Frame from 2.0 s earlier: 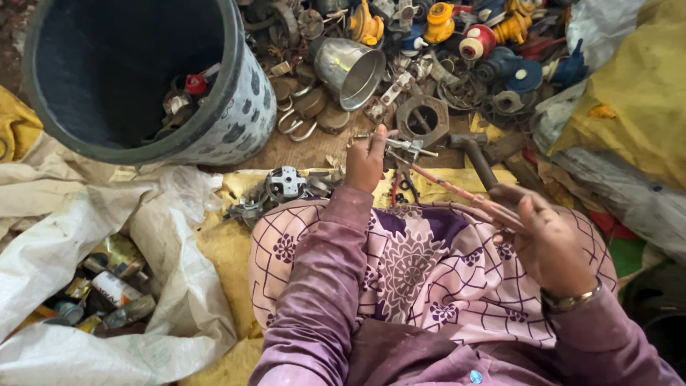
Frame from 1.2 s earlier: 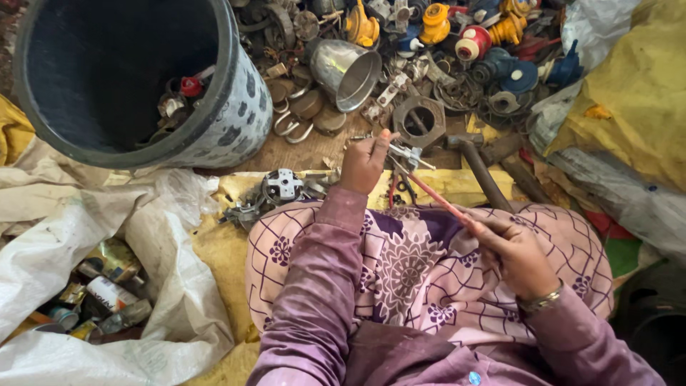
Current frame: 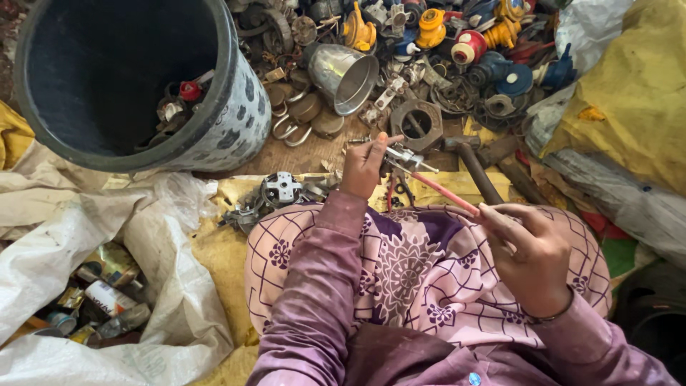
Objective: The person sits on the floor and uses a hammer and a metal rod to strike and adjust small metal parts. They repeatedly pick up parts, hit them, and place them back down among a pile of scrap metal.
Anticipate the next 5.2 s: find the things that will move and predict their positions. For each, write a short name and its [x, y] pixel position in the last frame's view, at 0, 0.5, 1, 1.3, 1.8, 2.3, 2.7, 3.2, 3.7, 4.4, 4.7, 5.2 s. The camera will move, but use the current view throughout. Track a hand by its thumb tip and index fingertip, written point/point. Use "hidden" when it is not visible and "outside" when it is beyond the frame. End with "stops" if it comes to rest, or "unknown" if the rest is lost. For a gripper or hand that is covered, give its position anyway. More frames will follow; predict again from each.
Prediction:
red-handled screwdriver: [461, 203] [454, 207] [447, 211] [457, 207] [456, 212] [447, 216] [469, 217] [462, 213] [465, 215] [437, 250] [412, 244] hidden
silver metal bracket assembly with shaft: [404, 159] [404, 155] [404, 156] [404, 158] [402, 162] [401, 157] [408, 160] [408, 162] [407, 160] [421, 174] [421, 151] [412, 145]
left hand: [382, 135]/[398, 135] [381, 135]/[397, 136] [376, 134]/[397, 134] [380, 135]/[397, 136] [383, 139]/[394, 138] [377, 141]/[394, 136] [391, 170]/[403, 137] [386, 170]/[404, 138] [388, 167]/[399, 131] [399, 178]/[411, 140] [401, 166]/[408, 133] [385, 138]/[410, 126]
right hand: [485, 232]/[486, 206] [481, 235]/[477, 215] [501, 228]/[476, 219] [485, 236]/[485, 214] [473, 241]/[476, 220] [475, 239]/[460, 229] [502, 225]/[479, 223] [501, 231]/[498, 216] [506, 232]/[498, 222] [465, 254]/[457, 240] [445, 246]/[446, 224] [402, 175]/[425, 152]

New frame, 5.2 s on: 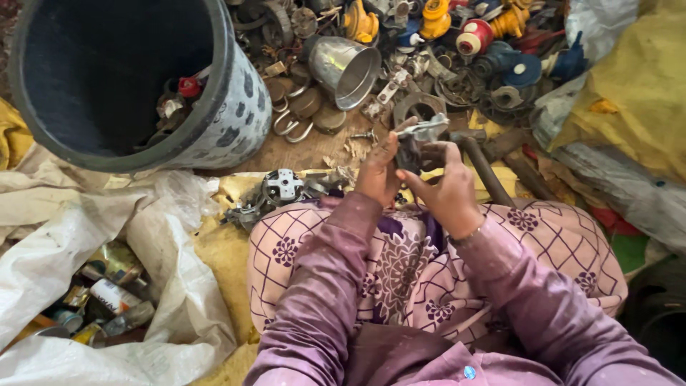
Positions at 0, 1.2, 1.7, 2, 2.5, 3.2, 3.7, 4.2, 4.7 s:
silver metal bracket assembly with shaft: [416, 139] [370, 141] [369, 144] [394, 153] [432, 152] [433, 169] [433, 174] [430, 181] [428, 173]
left hand: [388, 133]/[414, 120] [345, 130]/[363, 122] [348, 130]/[369, 122] [375, 135]/[399, 136] [413, 144]/[426, 145] [423, 157]/[424, 151] [433, 189]/[440, 146] [424, 201]/[437, 160] [421, 195]/[430, 153]
right hand: [405, 170]/[429, 147] [596, 68]/[591, 62] [529, 123]/[519, 118] [454, 164]/[448, 158] [466, 154]/[460, 161] [451, 183]/[449, 183] [459, 195]/[465, 187] [459, 196]/[466, 189] [468, 184]/[467, 171]

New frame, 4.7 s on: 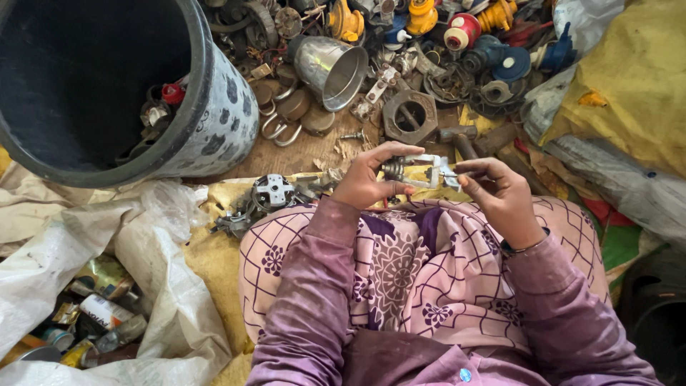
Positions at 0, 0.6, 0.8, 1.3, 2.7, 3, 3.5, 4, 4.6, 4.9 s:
silver metal bracket assembly with shaft: [420, 172] [421, 173] [424, 177] [434, 182] [414, 163] [410, 168] [366, 138] [367, 136] [361, 135] [372, 140]
red-handled pliers: [394, 183] [394, 183] [394, 183] [394, 183] [394, 183] [394, 183] [394, 183] [394, 183] [426, 152] [452, 160]
left hand: [413, 194]/[421, 152] [419, 197]/[426, 154] [422, 201]/[430, 157] [426, 200]/[433, 151] [409, 147]/[410, 139] [401, 146]/[410, 146] [342, 127]/[359, 119] [338, 117]/[341, 110] [334, 114]/[359, 109] [347, 116]/[382, 117]
right hand: [461, 181]/[459, 168] [459, 183]/[454, 170] [459, 187]/[450, 172] [456, 189]/[448, 176] [428, 146]/[428, 165] [423, 149]/[426, 161] [413, 173]/[424, 171] [395, 186]/[406, 190] [420, 161]/[423, 156] [469, 173]/[448, 180]

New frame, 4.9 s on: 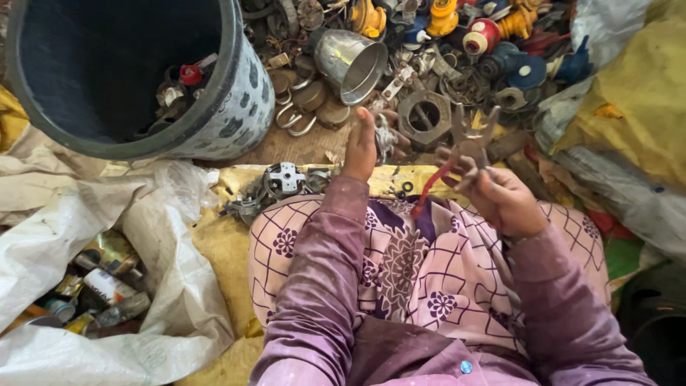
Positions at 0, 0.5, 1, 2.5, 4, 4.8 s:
silver metal bracket assembly with shaft: [384, 137] [399, 155] [401, 156] [404, 153] [409, 172] [409, 175]
red-handled pliers: [465, 161] [429, 228] [433, 222] [431, 220] [444, 233] [448, 229]
left hand: [361, 111]/[395, 116] [380, 126]/[420, 138] [382, 132]/[423, 138] [395, 131]/[412, 146] [435, 146]/[414, 168] [432, 141]/[410, 164]
right hand: [479, 177]/[457, 182] [452, 221]/[424, 230] [458, 223]/[428, 230] [444, 219]/[418, 233] [445, 237]/[428, 238] [442, 231]/[439, 237]

